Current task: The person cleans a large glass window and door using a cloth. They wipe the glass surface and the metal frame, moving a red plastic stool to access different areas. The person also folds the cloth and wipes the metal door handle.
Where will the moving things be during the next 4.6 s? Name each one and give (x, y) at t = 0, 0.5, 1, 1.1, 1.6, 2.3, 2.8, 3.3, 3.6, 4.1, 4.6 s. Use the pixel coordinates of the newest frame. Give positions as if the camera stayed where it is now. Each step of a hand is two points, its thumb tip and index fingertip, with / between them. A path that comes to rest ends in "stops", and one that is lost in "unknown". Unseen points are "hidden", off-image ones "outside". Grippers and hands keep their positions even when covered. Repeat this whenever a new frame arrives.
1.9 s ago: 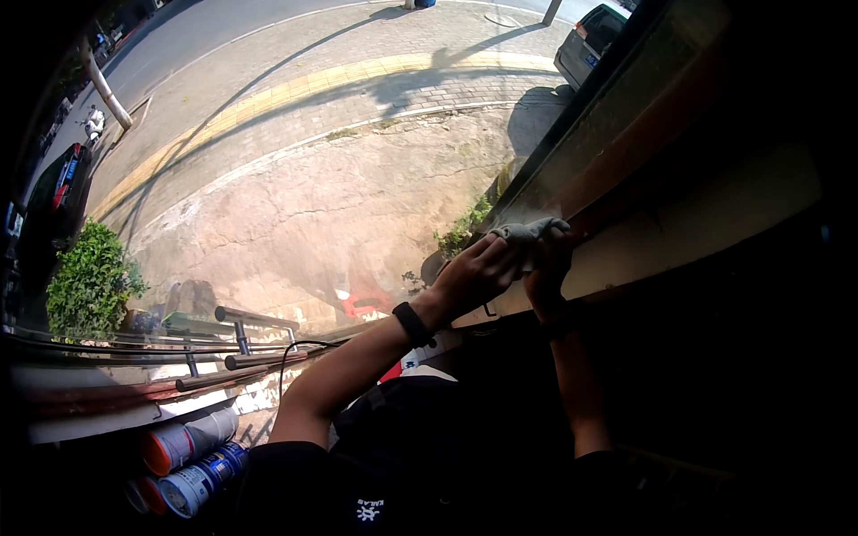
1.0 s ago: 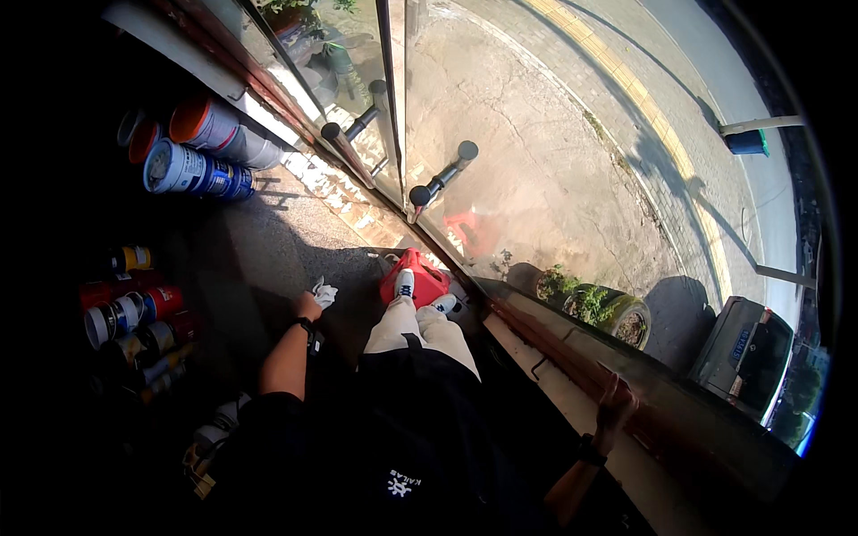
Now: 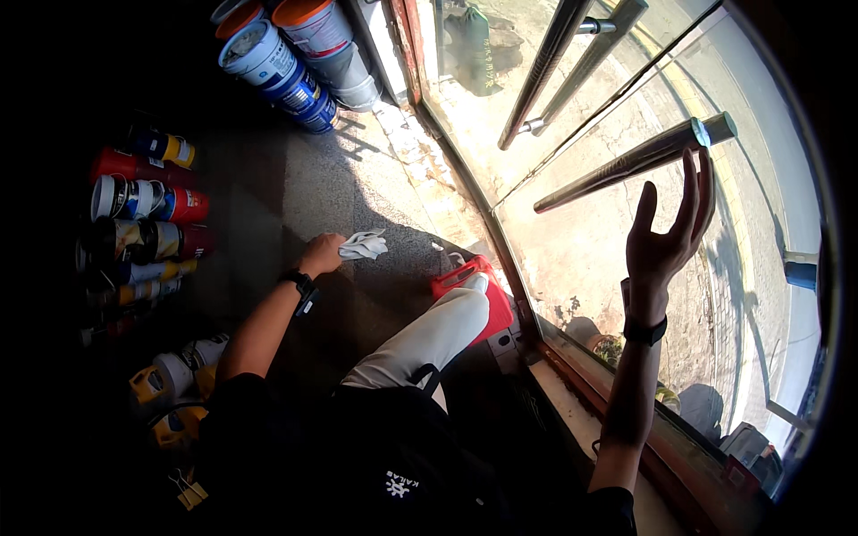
white cloth: (363, 245) (267, 393) (215, 358) (205, 356) (199, 346) (223, 241) (263, 147) (277, 92) (290, 65) (296, 37) (294, 23)
left hand: (339, 252)/(341, 249) (256, 394)/(257, 395) (218, 366)/(216, 356) (202, 363)/(203, 354) (198, 342)/(203, 332) (217, 228)/(215, 224) (257, 163)/(262, 156) (273, 79)/(291, 77) (289, 57)/(295, 53) (294, 41)/(295, 35) (291, 30)/(295, 30)
right hand: (649, 190)/(679, 158) (457, 415)/(461, 406) (398, 435)/(398, 434) (383, 406)/(382, 405) (207, 347)/(193, 325) (236, 237)/(237, 229) (267, 125)/(270, 126) (290, 73)/(293, 76) (304, 58)/(308, 59) (313, 42)/(314, 42) (299, 26)/(307, 25)

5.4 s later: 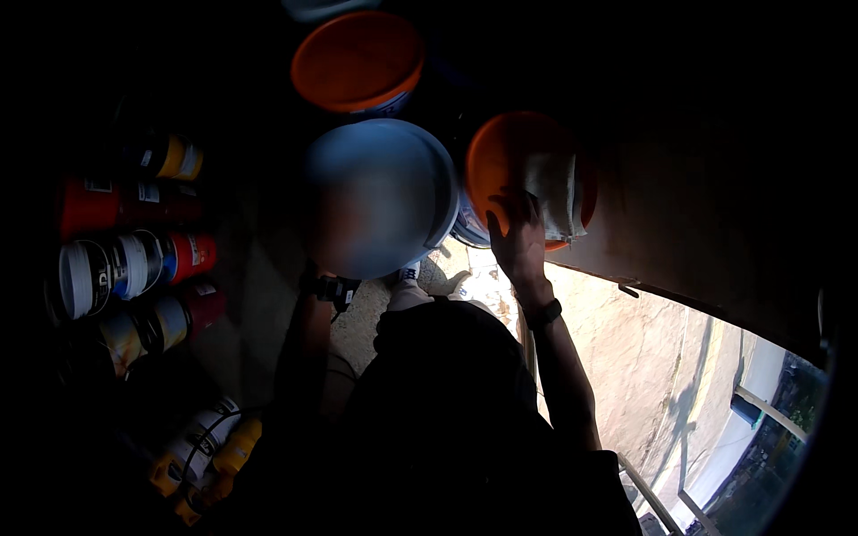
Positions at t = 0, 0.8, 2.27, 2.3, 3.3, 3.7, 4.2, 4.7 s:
grey-brown cloth: hidden (460, 235) (362, 208) (358, 209) (384, 241) (388, 332) (323, 441) (295, 479)
left hand: (374, 199)/(353, 174) (425, 233)/(426, 212) (315, 247)/(327, 240) (320, 245)/(334, 236) (426, 296)/(397, 256) (362, 354)/(361, 328) (304, 453)/(308, 439) (299, 490)/(301, 476)
right hand: (494, 216)/(500, 198) (502, 251)/(494, 218) (428, 179)/(421, 150) (414, 190)/(409, 163) (419, 246)/(405, 225) (415, 312)/(390, 299) (321, 432)/(316, 424) (281, 478)/(280, 473)

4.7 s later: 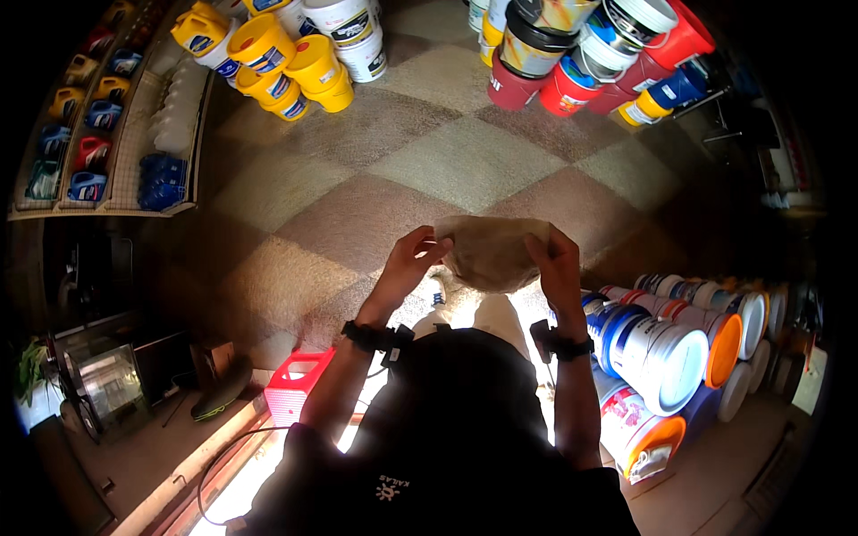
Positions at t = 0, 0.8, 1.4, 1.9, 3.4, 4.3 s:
grey-brown cloth: (492, 251) (420, 135) (250, 133) (186, 253) (684, 393) hidden
left hand: (446, 239)/(447, 235) (389, 152)/(392, 152) (246, 169)/(246, 164) (213, 268)/(217, 273) (594, 397)/(609, 388) outside
right hand: (523, 244)/(517, 237) (457, 138)/(452, 139) (280, 107)/(290, 115) (195, 223)/(203, 229) (367, 480)/(350, 482) (389, 535)/outside

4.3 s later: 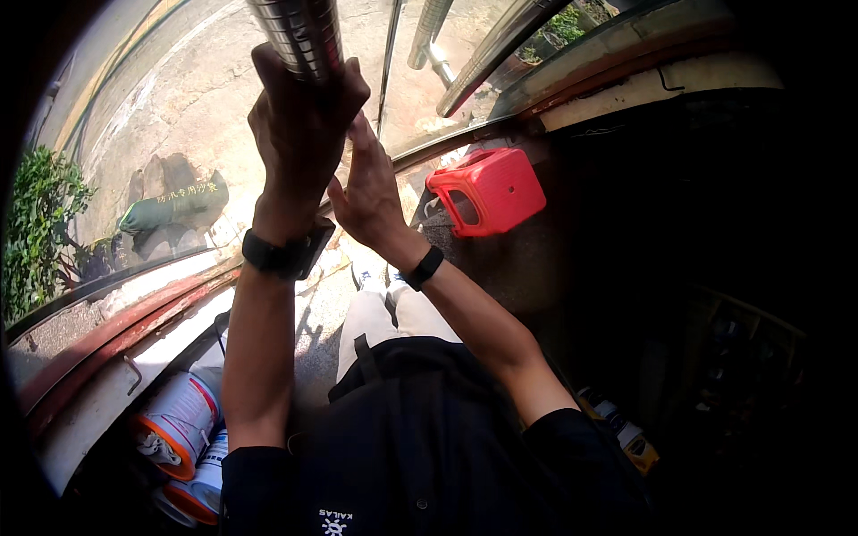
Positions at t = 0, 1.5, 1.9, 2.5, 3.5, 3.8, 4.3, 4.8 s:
red plastic stool: (488, 192) (483, 202) (498, 201) (485, 151) (318, 124) (326, 129) (322, 111) (312, 106)
glass door with metal handle: (489, 60) (453, 76) (458, 55) outside outside outside outside outside
left hand: (367, 68)/(305, 53) (327, 18)/(306, 34) outside/(320, 4) outside outside outside outside outside
right hand: (336, 179)/(366, 122) (487, 215)/(488, 209) (510, 192)/(520, 176) (484, 148)/(491, 131) (324, 119)/(314, 107) (326, 121)/(317, 109) (333, 105)/(326, 97) (477, 80)/(472, 82)

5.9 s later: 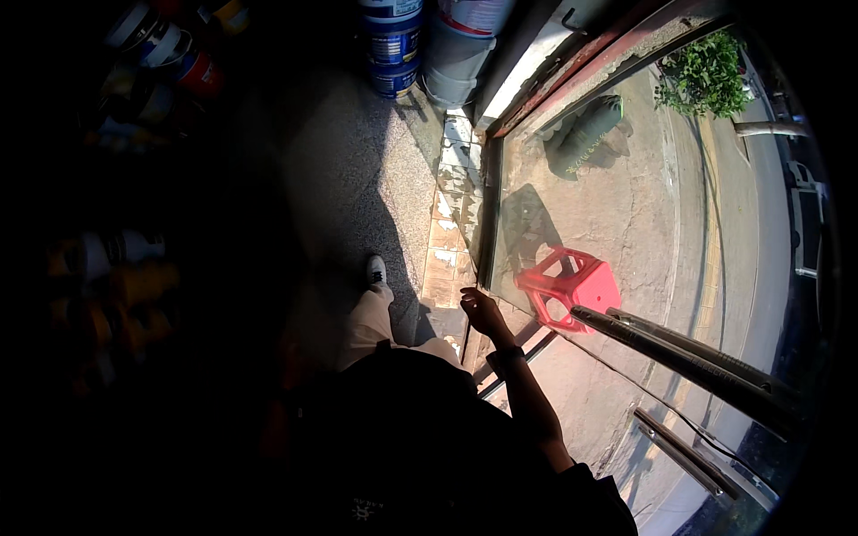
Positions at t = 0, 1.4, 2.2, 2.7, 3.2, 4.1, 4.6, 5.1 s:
white cloth: hidden outside (448, 120) (499, 299) (541, 385) (580, 379) (635, 335) (658, 269)
glass door with metal handle: (630, 449) (630, 449) (630, 449) (583, 438) (631, 471) (668, 496) (677, 464) (658, 467)
left hand: (303, 347)/(305, 346) outside (420, 125)/(408, 135) (478, 290)/(464, 260) (522, 375)/(515, 348) (561, 379)/(551, 370) (624, 337)/(610, 328) (646, 275)/(630, 278)
right hand: (462, 305)/(463, 293) (517, 1)/(533, 5) (426, 156)/(461, 167) (624, 428)/(624, 455) (653, 409)/(656, 432) (688, 431)/(685, 446) (664, 470)/(653, 489) (611, 464)/(609, 459)

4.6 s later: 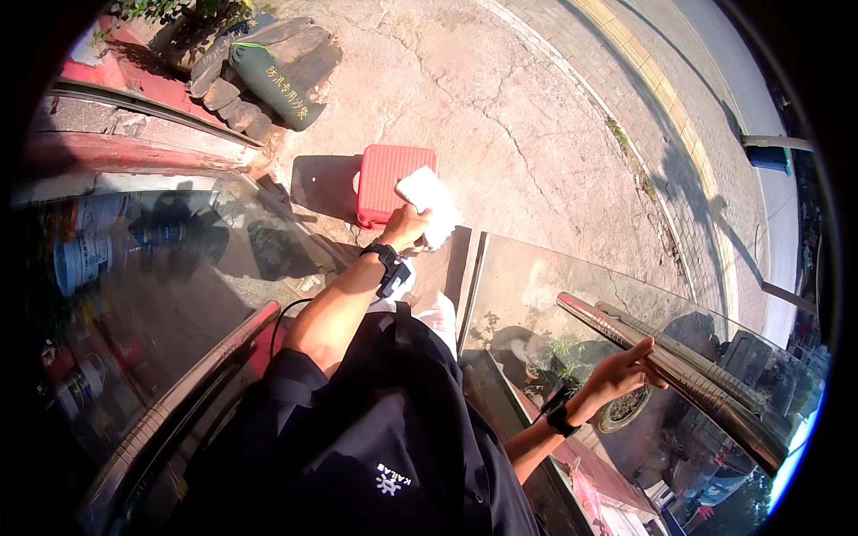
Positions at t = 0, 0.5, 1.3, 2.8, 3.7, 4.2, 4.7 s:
white cloth: (429, 201) (330, 141) (296, 50) (238, 47) stops
grey-brown cloth: hidden hidden (354, 54) (386, 41) (351, 44) (335, 57) (370, 15)
glass door with metal handle: (617, 375) (657, 314) (383, 375) stops
left hand: (433, 210)/(419, 212) (345, 150)/(342, 174) (326, 55)/(348, 77) (389, 42)/(398, 41) (353, 33)/(354, 35) (426, 93)/(427, 92) (515, 135)/(515, 131)
right hand: (651, 338)/(663, 364) (613, 320)/(608, 313) outside (243, 45)/(237, 47) (352, 32)/(338, 48) (341, 47)/(336, 49) (360, 18)/(358, 19)

